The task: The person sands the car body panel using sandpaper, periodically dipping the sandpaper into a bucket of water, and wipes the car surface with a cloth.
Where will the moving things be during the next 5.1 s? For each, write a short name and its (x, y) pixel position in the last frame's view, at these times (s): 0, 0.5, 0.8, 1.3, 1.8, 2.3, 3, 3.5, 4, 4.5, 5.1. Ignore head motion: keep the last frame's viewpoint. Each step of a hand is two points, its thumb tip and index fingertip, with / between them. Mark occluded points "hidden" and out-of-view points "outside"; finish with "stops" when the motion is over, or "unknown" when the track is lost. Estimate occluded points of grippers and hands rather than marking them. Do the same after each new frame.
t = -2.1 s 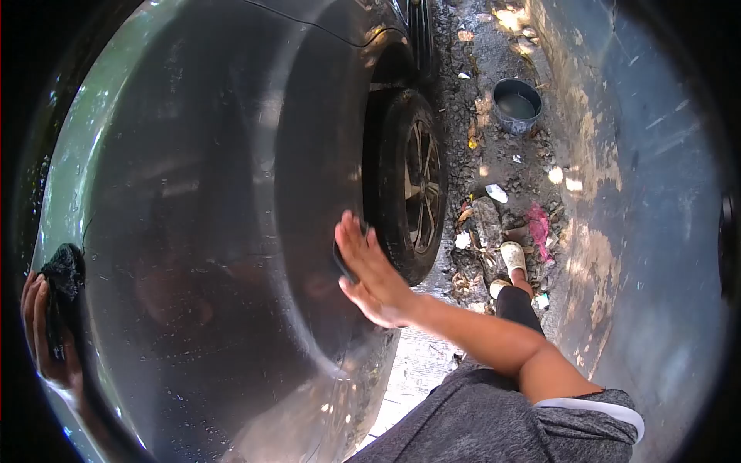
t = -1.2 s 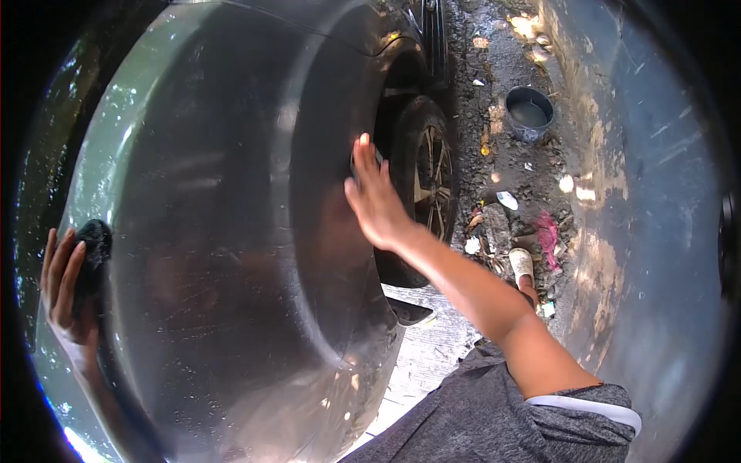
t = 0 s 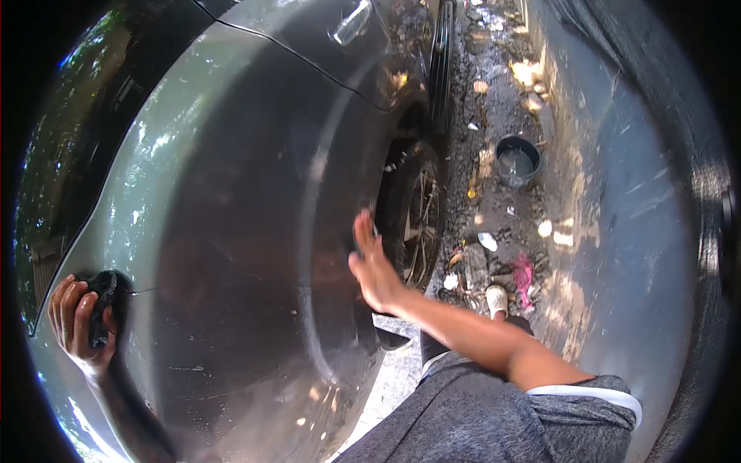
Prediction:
dark wiping cloth: (100, 306) (100, 297) (101, 296) (103, 294) (101, 293) (104, 290) (102, 292) (104, 290) (103, 290) (96, 291) (94, 283)
folded gray and yellow sandpaper: (362, 240) (382, 161) (373, 174) (385, 141) (364, 242) (376, 148) (375, 151) (364, 185) (388, 144) (367, 236) (367, 218)
left hand: (92, 301)/(83, 289) (99, 297)/(85, 283) (97, 296)/(84, 283) (96, 295)/(86, 281) (93, 291)/(83, 275) (96, 292)/(84, 277) (90, 294)/(83, 276) (97, 292)/(85, 277) (96, 293)/(85, 278) (90, 296)/(84, 279) (89, 277)/(80, 249)
right hand: (352, 237)/(363, 198) (370, 170)/(379, 144) (367, 176)/(376, 144) (376, 142)/(384, 126) (356, 240)/(365, 201) (362, 159)/(374, 129) (364, 160)/(370, 132) (362, 172)/(363, 141) (381, 145)/(370, 141) (363, 203)/(368, 189) (357, 242)/(359, 210)

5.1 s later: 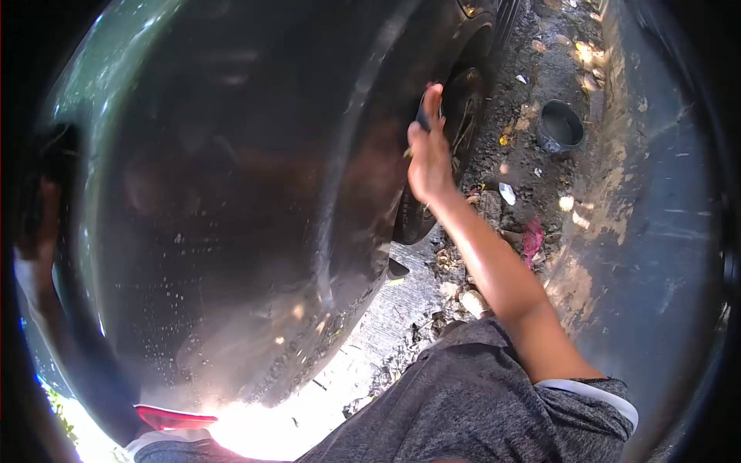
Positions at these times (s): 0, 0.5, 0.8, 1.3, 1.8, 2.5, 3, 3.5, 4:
dark wiping cloth: (49, 174) (61, 307) (61, 297) (54, 291) (54, 292) (52, 291) (51, 286) (59, 334) (57, 302)
folded gray and yellow sandpaper: (425, 118) (343, 298) (342, 283) (381, 227) (378, 250) (381, 252) (441, 212) outside hidden
right hand: (404, 144)/(418, 107) (331, 294)/(345, 256) (330, 285)/(347, 247) (358, 240)/(380, 199) (372, 254)/(387, 212) (381, 248)/(392, 209) (458, 208)/(438, 183) outside outside

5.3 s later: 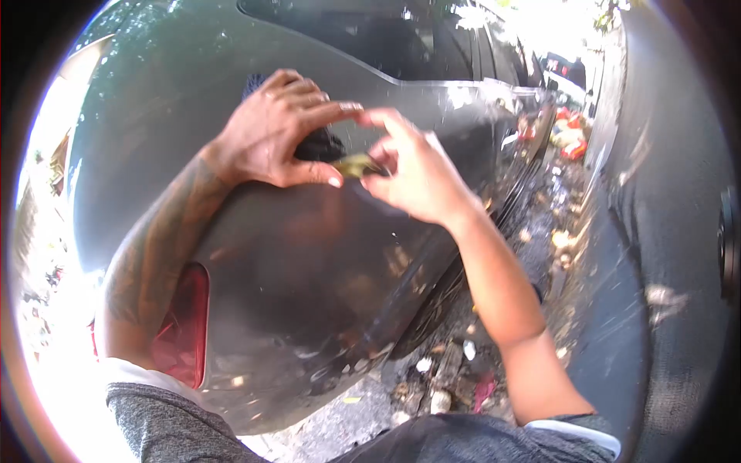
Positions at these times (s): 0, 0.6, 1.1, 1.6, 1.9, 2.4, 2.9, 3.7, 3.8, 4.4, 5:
dark wiping cloth: (310, 137) (316, 138) (328, 145) (332, 145) (334, 149) (330, 142) (343, 150) (327, 112) (329, 114) (332, 109) (311, 97)
folded gray and yellow sandpaper: (360, 166) (367, 172) (459, 282) (402, 310) (397, 317) (400, 322) (425, 292) (393, 318) (410, 303) (424, 295) (415, 303)
left hand: (338, 178)/(348, 105) (336, 138)/(342, 124) (342, 148)/(335, 128) (342, 128)/(341, 108) (342, 128)/(339, 111) (335, 121)/(334, 105) (348, 145)/(356, 119) (334, 105)/(344, 93) (337, 108)/(346, 95) (338, 107)/(343, 99) (317, 95)/(323, 88)
right hand: (369, 178)/(369, 137) (373, 196)/(371, 176) (451, 291)/(455, 284) (382, 317)/(407, 304) (384, 321)/(409, 306) (391, 319)/(414, 304) (408, 299)/(429, 287) (381, 322)/(409, 305) (391, 312)/(418, 295) (410, 296)/(435, 285) (408, 307)/(430, 292)

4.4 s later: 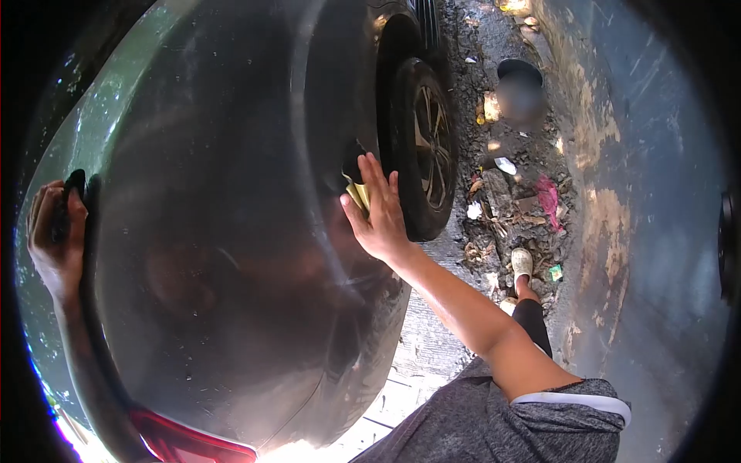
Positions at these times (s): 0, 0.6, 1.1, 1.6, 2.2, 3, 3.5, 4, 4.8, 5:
dark wiping cloth: (67, 203) (63, 211) (61, 211) (59, 210) (54, 213) (53, 208) stops
folded gray and yellow sandpaper: (360, 183) (356, 204) (362, 189) (364, 178) (359, 191) (351, 209) (355, 203) (361, 174) (351, 188) (343, 219)
left hand: (68, 193)/(63, 188) (63, 204)/(60, 194) (62, 206)/(62, 195) (56, 205)/(57, 194) (58, 201)/(57, 189) (58, 202)/(59, 185) (53, 197)/(53, 178) (62, 194)/(60, 181) (62, 200)/(54, 185) (65, 194)/(60, 180)
right hand: (343, 201)/(366, 159) (351, 216)/(362, 174) (352, 199)/(372, 154) (354, 195)/(367, 153) (357, 210)/(367, 165) (348, 239)/(361, 188) (350, 224)/(365, 173) (353, 198)/(369, 151) (344, 225)/(365, 175) (342, 255)/(357, 203)

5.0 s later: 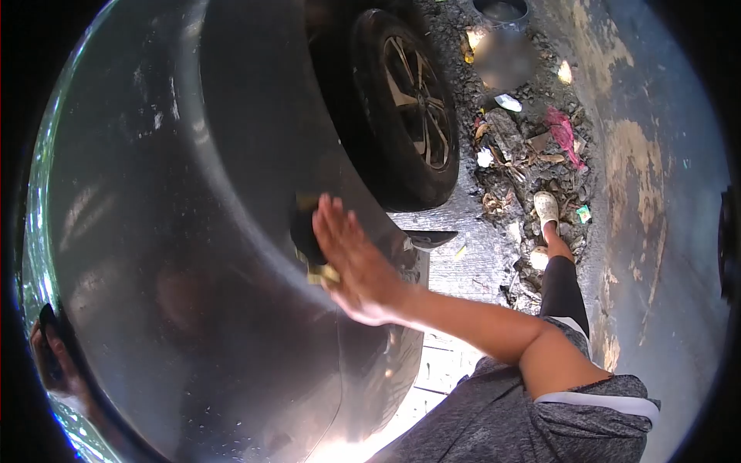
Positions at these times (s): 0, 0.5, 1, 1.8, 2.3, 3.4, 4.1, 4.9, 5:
dark wiping cloth: (47, 340) (47, 341) (54, 343) (59, 349) stops
folded gray and yellow sandpaper: (314, 240) (318, 221) (324, 168) (303, 151) (297, 97) (313, 164) (288, 98) (287, 52) (304, 117)
left hand: (51, 324)/(42, 312) (49, 324)/(42, 312) (51, 327)/(48, 320) (54, 331)/(49, 329) stops
right hand: (325, 280)/(322, 217) (322, 247)/(327, 183) (319, 196)/(319, 138) (300, 178)/(305, 112) (299, 139)/(305, 83) (318, 197)/(317, 137) (290, 135)/(280, 81) (278, 81)/(289, 34) (293, 129)/(296, 75)

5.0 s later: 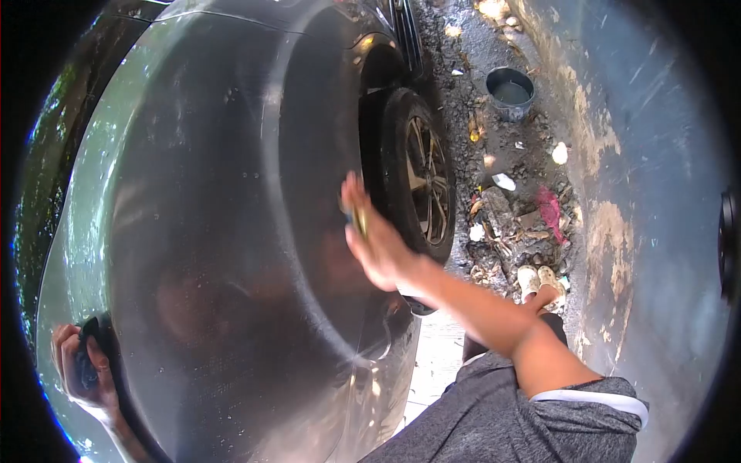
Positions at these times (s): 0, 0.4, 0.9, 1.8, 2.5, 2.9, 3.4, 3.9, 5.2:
dark wiping cloth: (87, 357) (88, 355) (88, 357) (88, 356) (80, 300) (78, 272) (85, 308) (134, 460) (126, 457)
folded gray and yellow sandpaper: (354, 212) (362, 234) (350, 216) (339, 116) (349, 130) (353, 192) (338, 174) (348, 248) (360, 240)
left hand: (83, 335)/(77, 333) (82, 334)/(76, 333) (84, 336)/(78, 337) (84, 336)/(78, 336) (90, 273)/(78, 270) (83, 255)/(71, 245) (78, 303)/(63, 286) (126, 449)/(114, 447) (113, 444)/(103, 436)
right hand: (345, 220)/(351, 172) (351, 235)/(353, 188) (343, 218)/(349, 169) (331, 146)/(339, 108) (341, 156)/(351, 117) (342, 215)/(350, 169) (331, 209)/(336, 166) (335, 248)/(338, 194) (355, 251)/(363, 206)

